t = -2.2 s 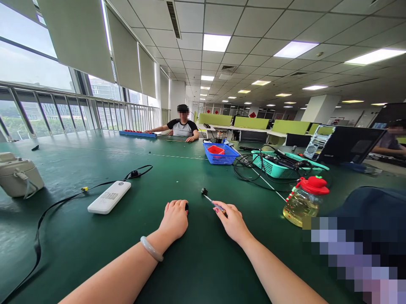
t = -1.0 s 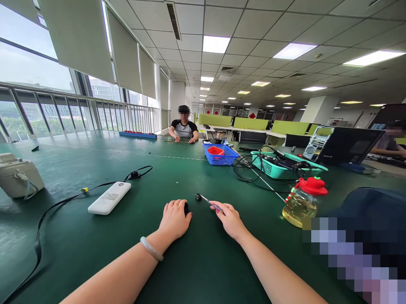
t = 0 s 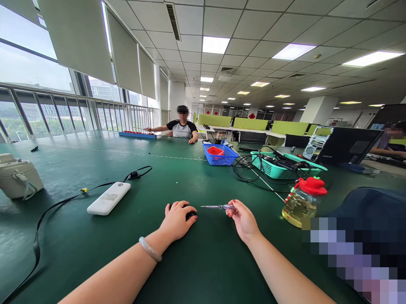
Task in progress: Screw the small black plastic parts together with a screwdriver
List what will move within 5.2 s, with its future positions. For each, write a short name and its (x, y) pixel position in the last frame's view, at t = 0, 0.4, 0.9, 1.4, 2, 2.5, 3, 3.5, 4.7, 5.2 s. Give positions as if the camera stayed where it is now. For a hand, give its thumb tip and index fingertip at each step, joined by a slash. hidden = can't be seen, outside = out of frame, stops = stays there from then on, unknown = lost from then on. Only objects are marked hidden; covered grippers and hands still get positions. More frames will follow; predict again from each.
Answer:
black plastic housing: (189, 215) (189, 215) (177, 226) (111, 224) (97, 227) (97, 227) (97, 227) (95, 226) (93, 223) (99, 227)
left hand: (195, 216)/(196, 214) (193, 215)/(196, 214) (179, 227)/(183, 225) (117, 224)/(123, 222) (89, 208)/(98, 204) (95, 211)/(98, 203) (93, 207)/(91, 209) (101, 215)/(97, 216) (102, 219)/(99, 218) (92, 215)/(92, 210)

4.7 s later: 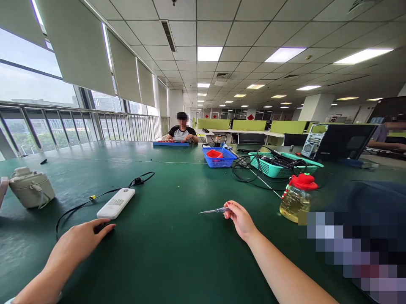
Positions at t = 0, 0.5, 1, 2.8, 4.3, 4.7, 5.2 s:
clear-handled screwdriver: (216, 211) (216, 211) (215, 212) (215, 211) (203, 234) (202, 234) (200, 240)
black plastic housing: (103, 226) (109, 230) (109, 230) (112, 228) (199, 218) stops
left hand: (111, 223)/(108, 222) (102, 219)/(102, 215) (96, 227)/(100, 215) (113, 228)/(118, 220) (199, 222)/(204, 211) stops
right hand: (227, 202)/(226, 208) (227, 202)/(225, 208) (226, 203)/(224, 208) (226, 204)/(224, 208) (201, 237)/(198, 239) (198, 238)/(197, 242) (195, 244)/(201, 251)

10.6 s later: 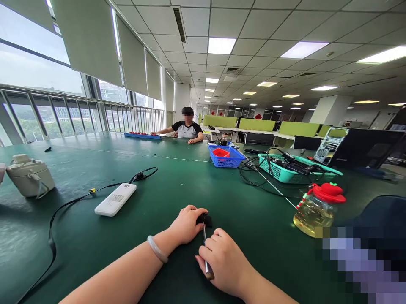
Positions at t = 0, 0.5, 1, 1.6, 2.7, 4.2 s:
clear-handled screwdriver: (206, 248) (218, 234) (223, 225) (224, 223) (235, 215) (222, 235)
right hand: (202, 254)/(207, 262) (213, 231)/(216, 246) (221, 216)/(221, 231) (225, 212)/(223, 226) (239, 205)/(236, 217) (215, 227)/(219, 246)

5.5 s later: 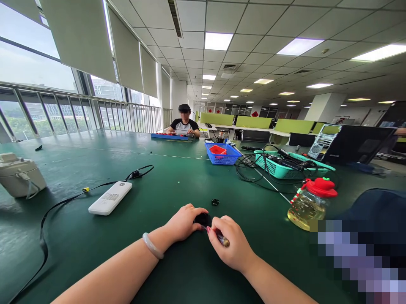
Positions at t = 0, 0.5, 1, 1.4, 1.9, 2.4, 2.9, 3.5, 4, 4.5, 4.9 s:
clear-handled screwdriver: (216, 235) (220, 240) (222, 224) (221, 216) (220, 216) (231, 207) (225, 210) (226, 210) (221, 215) (227, 216) (228, 220)
small round black plastic part: (215, 202) (215, 202) (215, 202) (215, 202) (215, 202) (215, 202) (210, 204) (207, 207) (200, 214) hidden hidden
black plastic housing: (202, 220) (202, 219) (202, 219) (202, 220) (202, 220) (203, 221) (201, 222) (192, 210) (196, 217) (199, 219) (201, 225)
left hand: (202, 226)/(208, 213) (204, 227)/(207, 212) (203, 227)/(207, 213) (204, 228)/(209, 214) (204, 218)/(209, 204) (191, 211)/(196, 208) (206, 225)/(208, 214) (191, 210)/(197, 202) (203, 220)/(202, 212) (205, 222)/(206, 214) (207, 232)/(208, 224)
right hand: (210, 227)/(219, 239) (214, 235)/(220, 245) (215, 220)/(219, 229) (220, 215)/(217, 216) (222, 219)/(219, 213) (230, 208)/(228, 211) (224, 211)/(222, 213) (224, 212)/(221, 212) (222, 214)/(220, 215) (229, 205)/(228, 204) (228, 204)/(225, 204)

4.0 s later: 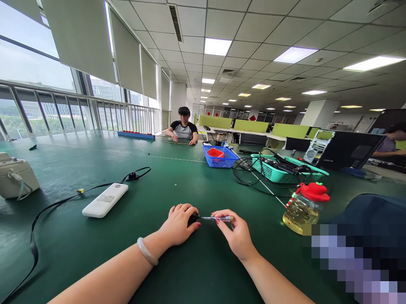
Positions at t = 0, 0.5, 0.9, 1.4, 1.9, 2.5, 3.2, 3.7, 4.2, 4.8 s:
clear-handled screwdriver: (216, 218) (222, 218) (223, 222) stops
black plastic housing: (192, 220) (194, 221) (197, 228) (183, 235) (102, 227) (87, 227) stops
left hand: (198, 222)/(198, 214) (201, 225)/(201, 217) (202, 235)/(204, 226) (185, 242)/(188, 235) (103, 231)/(109, 224) (85, 220)/(90, 210) (85, 220)/(83, 212) (81, 218)/(88, 209) (83, 224)/(83, 219) (79, 225)/(88, 214)
right hand: (217, 217)/(215, 217) (224, 208)/(224, 206) (223, 206)/(221, 207) stops

